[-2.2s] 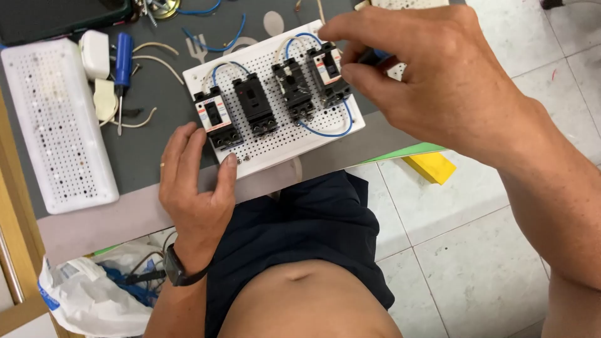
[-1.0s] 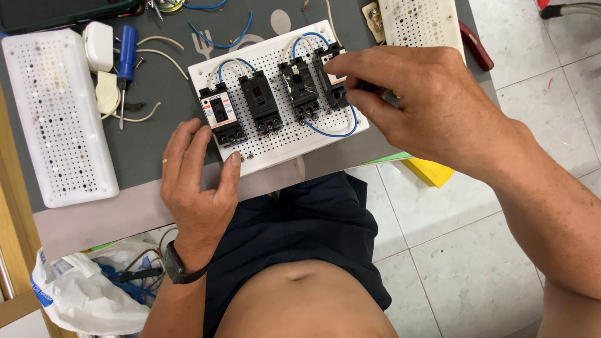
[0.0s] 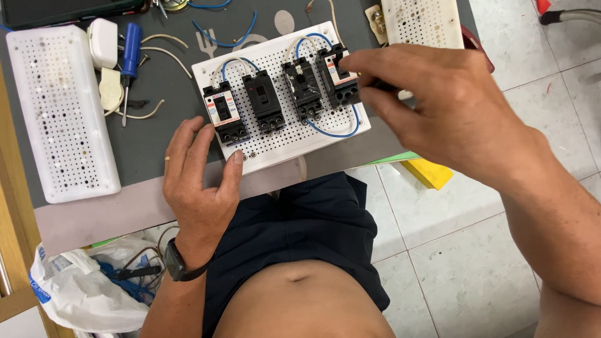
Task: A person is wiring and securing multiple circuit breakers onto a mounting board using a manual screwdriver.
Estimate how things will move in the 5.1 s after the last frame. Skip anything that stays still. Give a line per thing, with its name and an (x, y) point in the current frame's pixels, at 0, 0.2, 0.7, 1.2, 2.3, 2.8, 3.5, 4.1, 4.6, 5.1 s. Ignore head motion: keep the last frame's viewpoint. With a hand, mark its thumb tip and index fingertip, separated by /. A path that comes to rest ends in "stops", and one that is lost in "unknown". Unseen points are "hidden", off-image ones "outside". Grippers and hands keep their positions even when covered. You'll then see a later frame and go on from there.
black screwdriver with blue cap: (383, 84) (393, 77) (390, 70) (393, 71) (389, 64) (372, 53) (364, 57) (373, 76) (364, 84) (365, 81)
right hand: (366, 80)/(350, 64) (385, 67)/(363, 62) (382, 60)/(361, 45) (382, 63)/(359, 46) (376, 56)/(355, 34) (372, 49)/(341, 27) (351, 65)/(326, 33) (352, 84)/(335, 49) (347, 90)/(330, 63) (345, 87)/(334, 63)

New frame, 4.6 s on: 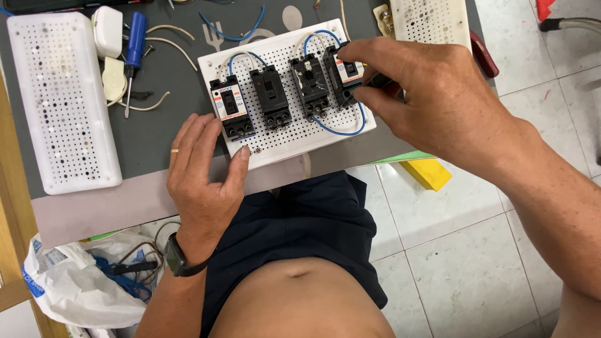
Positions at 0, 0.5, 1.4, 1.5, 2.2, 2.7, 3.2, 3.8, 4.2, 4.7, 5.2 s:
black screwdriver with blue cap: (377, 81) (378, 78) (366, 77) (354, 82) (356, 75) (357, 70) (386, 64) (424, 56) (416, 57) (393, 41) (404, 40)
right hand: (359, 87)/(344, 58) (357, 83)/(348, 58) (342, 70)/(356, 57) (359, 87)/(315, 54) (326, 74)/(326, 51) (328, 67)/(331, 44) (327, 82)/(290, 55) (434, 18)/outside (406, 30)/(407, 9) outside/(415, 36) outside/(403, 6)

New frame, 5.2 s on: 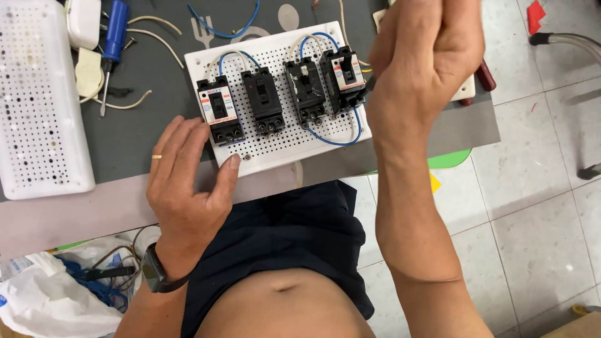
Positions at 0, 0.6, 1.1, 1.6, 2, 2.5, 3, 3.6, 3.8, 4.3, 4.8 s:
black screwdriver with blue cap: (408, 52) (421, 51) (380, 64) (374, 70) (375, 76) (384, 60) (398, 62) (392, 70) (388, 67) (380, 71) (393, 67)
left hand: (233, 154)/(208, 129) (231, 153)/(207, 130) (230, 156)/(205, 130) (222, 156)/(208, 137) (225, 156)/(210, 143) (233, 167)/(230, 160) (354, 148)/(351, 145) (331, 148)/(339, 150) stops
right hand: outside/(408, 14) outside/(436, 47) outside/(410, 17) outside/(403, 30) outside/(398, 44) outside/(407, 66) (393, 1)/outside (402, 44)/(388, 26) (372, 32)/(376, 22) (391, 63)/(357, 28) (373, 41)/(376, 32)

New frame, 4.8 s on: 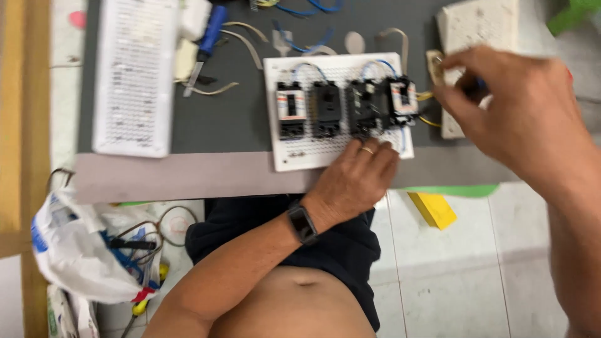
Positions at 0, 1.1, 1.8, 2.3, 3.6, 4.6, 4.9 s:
black screwdriver with blue cap: (454, 96) (453, 97) (444, 107) (457, 90) (457, 101) (466, 94) (464, 92)
left hand: (386, 158)/(390, 156) (388, 156)/(387, 154) (399, 155)/(390, 157) (400, 156)/(390, 156) (397, 158)/(379, 160) (395, 155)/(385, 160) (405, 157)/(389, 157)
right hand: (441, 73)/(445, 67) (449, 85)/(447, 63) (448, 107)/(427, 83) (447, 82)/(444, 63) (452, 77)/(451, 80) (455, 74)/(459, 61) (453, 76)/(448, 57)

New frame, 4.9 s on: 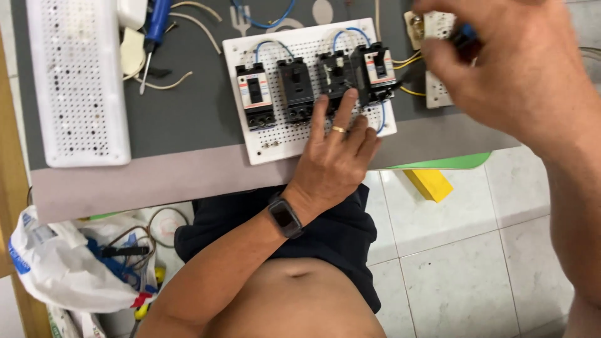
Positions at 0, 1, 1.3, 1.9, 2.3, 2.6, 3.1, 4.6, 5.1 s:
black screwdriver with blue cap: (441, 54) (432, 64) (433, 62) (436, 64) (436, 50) (434, 59) (439, 55) (435, 50) (447, 41)
left hand: (383, 135)/(367, 137) (363, 134)/(357, 140) (368, 135)/(358, 139) (372, 134)/(362, 141) (387, 136)/(370, 136) stops
right hand: (428, 38)/(421, 15) (431, 65)/(407, 26) (427, 61)/(405, 28) (437, 56)/(415, 24) (426, 45)/(411, 6) (439, 54)/(405, 16) (442, 35)/(414, 8) (425, 47)/(400, 10) (438, 36)/(414, 5)

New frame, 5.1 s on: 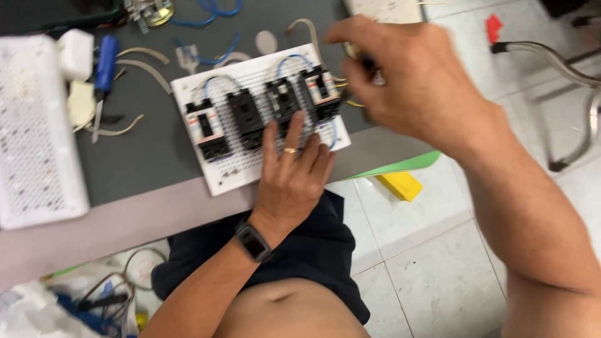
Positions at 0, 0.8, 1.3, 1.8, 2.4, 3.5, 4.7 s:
black screwdriver with blue cap: (364, 64) (363, 72) (362, 77) (368, 74) (361, 80) (360, 79) (356, 77)
left hand: (335, 148)/(323, 153) (335, 153)/(322, 154) (315, 150)/(315, 157) (315, 147)/(312, 159) (315, 148)/(315, 157) (328, 150)/(319, 155) (324, 150)/(319, 156)
right hand: (356, 61)/(329, 38) (347, 51)/(336, 36) (363, 76)/(332, 45) (353, 65)/(348, 49) (349, 65)/(334, 46) (342, 61)/(342, 42) (350, 66)/(330, 42)

